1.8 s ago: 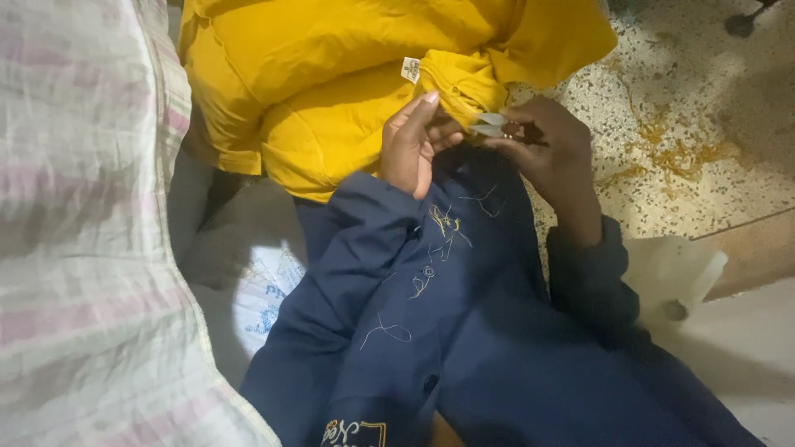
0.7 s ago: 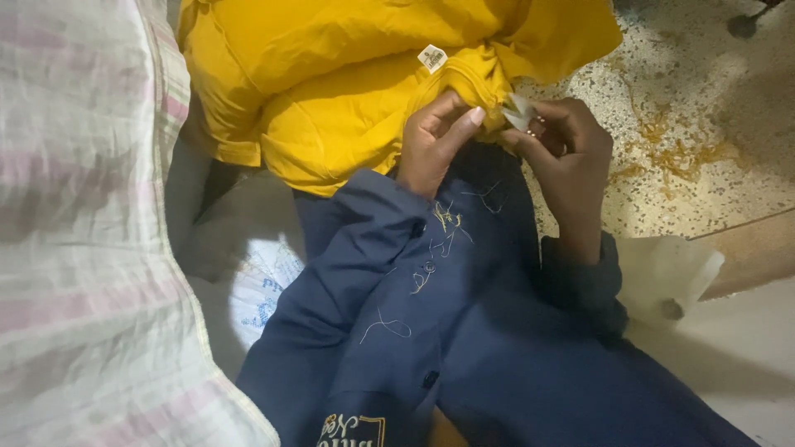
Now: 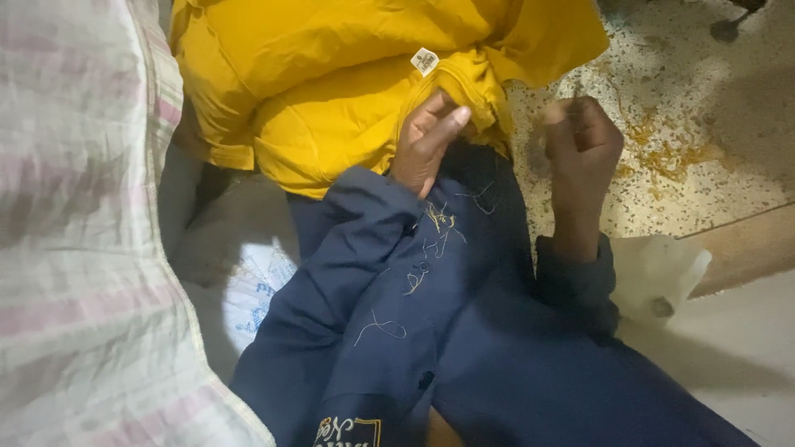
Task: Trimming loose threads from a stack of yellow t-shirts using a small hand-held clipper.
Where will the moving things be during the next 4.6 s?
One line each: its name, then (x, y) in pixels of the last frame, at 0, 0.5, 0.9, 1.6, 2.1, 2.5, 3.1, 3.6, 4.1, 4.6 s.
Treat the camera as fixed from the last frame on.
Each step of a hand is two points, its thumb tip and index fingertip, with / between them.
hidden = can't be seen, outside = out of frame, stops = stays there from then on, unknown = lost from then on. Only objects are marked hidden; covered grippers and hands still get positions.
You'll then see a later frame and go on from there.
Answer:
small metal thread clipper: (576, 114) (527, 137) (553, 131) (538, 134) (518, 145) (438, 144) (454, 101) (438, 98) (435, 108) (447, 143)
yellow t-shirt: (363, 124) (365, 127) (357, 124) (372, 110) (368, 114) (355, 111) (351, 115) (361, 116) (360, 110) (354, 114)
left hand: (469, 111)/(478, 88) (488, 124)/(480, 144) (480, 128)/(483, 120) (394, 136)/(360, 139) (366, 140)/(353, 126) (374, 146)/(372, 123) (386, 152)/(400, 125) (394, 150)/(397, 149) (393, 169)/(393, 148) (341, 159)/(356, 155)
right hand: (549, 108)/(541, 116) (492, 115)/(499, 110) (532, 108)/(539, 103) (511, 117)/(511, 120) (467, 138)/(493, 100) (423, 137)/(418, 118) (429, 101)/(461, 130) (418, 109)/(447, 129) (409, 117)/(441, 134) (428, 149)/(443, 130)

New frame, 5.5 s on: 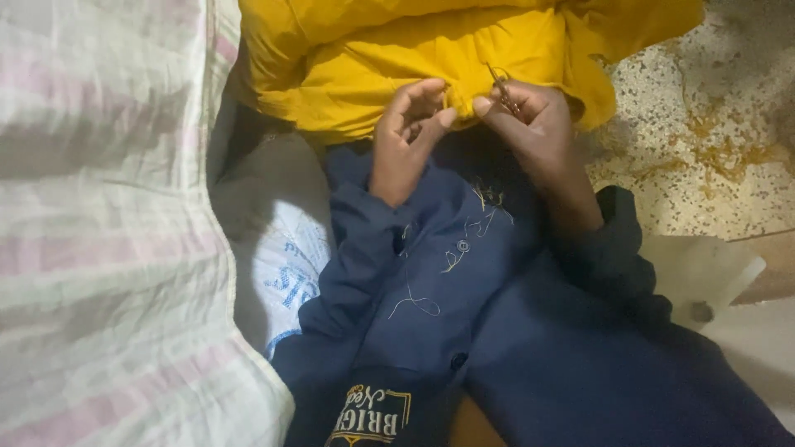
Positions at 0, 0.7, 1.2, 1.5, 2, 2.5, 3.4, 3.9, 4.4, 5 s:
small metal thread clipper: (504, 96) (510, 143) (518, 138) (491, 148) (489, 135) (516, 132) (509, 132) (539, 59) (530, 67) (529, 92)
yellow t-shirt: (435, 65) (431, 72) (423, 75) (420, 75) (413, 81) (432, 66) (453, 68) (429, 68) (417, 67) (421, 73)
left hand: (452, 116)/(446, 95) (456, 125)/(441, 111) (455, 130)/(439, 106) (448, 126)/(432, 99) (446, 130)/(434, 102) (451, 123)/(435, 96) (471, 121)/(488, 94) (442, 121)/(437, 105) (468, 105)/(456, 85) (436, 141)/(421, 122)
right hand: (473, 105)/(467, 117) (471, 145)/(487, 121) (486, 131)/(490, 138) (466, 155)/(492, 135) (467, 145)/(494, 131) (475, 139)/(496, 113) (485, 119)/(483, 139) (507, 68)/(515, 109) (497, 78)/(493, 110) (487, 97)/(486, 108)

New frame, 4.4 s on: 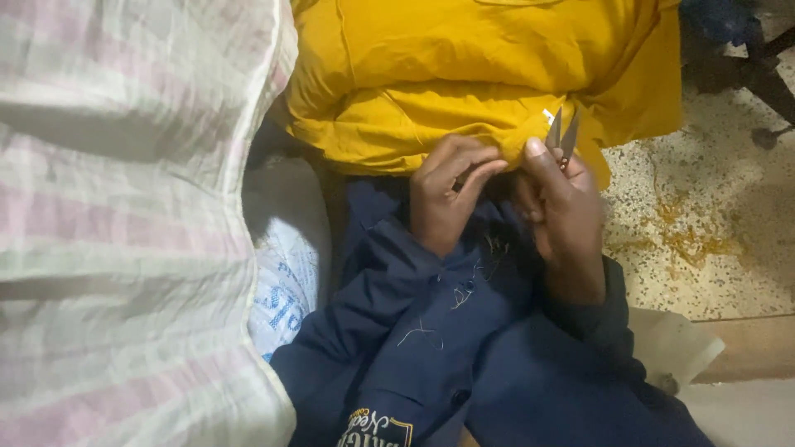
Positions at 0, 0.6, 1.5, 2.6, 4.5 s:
small metal thread clipper: (562, 140) (555, 159) (544, 165) (505, 176) hidden
yellow t-shirt: (460, 122) (462, 128) (463, 126) (476, 120) (469, 142)
yellow t-shirt: (472, 45) (472, 45) (472, 45) (472, 45) (502, 41)
left hand: (506, 161)/(499, 143) (477, 186)/(466, 168) (481, 181)/(479, 190) (474, 148)/(469, 158) outside
right hand: (533, 144)/(525, 169) (520, 157)/(516, 166) (504, 164)/(508, 163) (488, 183)/(514, 177) (662, 33)/(693, 37)

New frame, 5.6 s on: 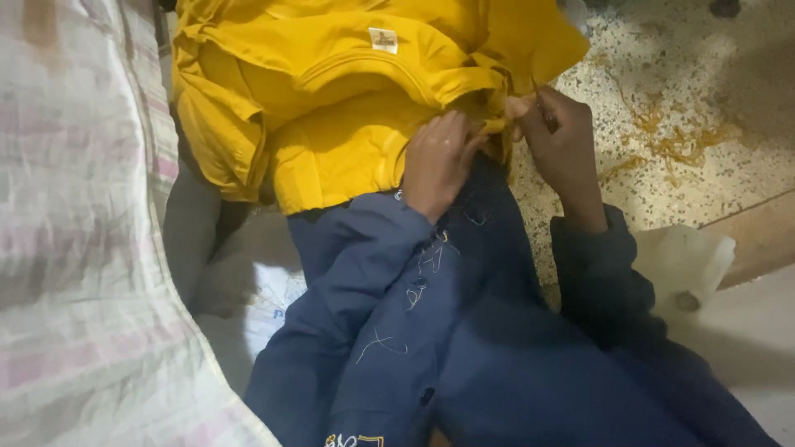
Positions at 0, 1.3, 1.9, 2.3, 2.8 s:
small metal thread clipper: (544, 109) (517, 135) (515, 148) (515, 173) (421, 64)
yellow t-shirt: (373, 50) (377, 52) (372, 48) (359, 51) (281, 45)
left hand: (485, 139)/(471, 133) (460, 113)/(468, 116) (474, 133)/(480, 130) (460, 169)/(461, 168) (239, 160)/(258, 169)
right hand: (516, 98)/(520, 132) (497, 140)/(516, 128) (495, 137)/(496, 138) (493, 180)/(497, 168) (387, 65)/(385, 57)

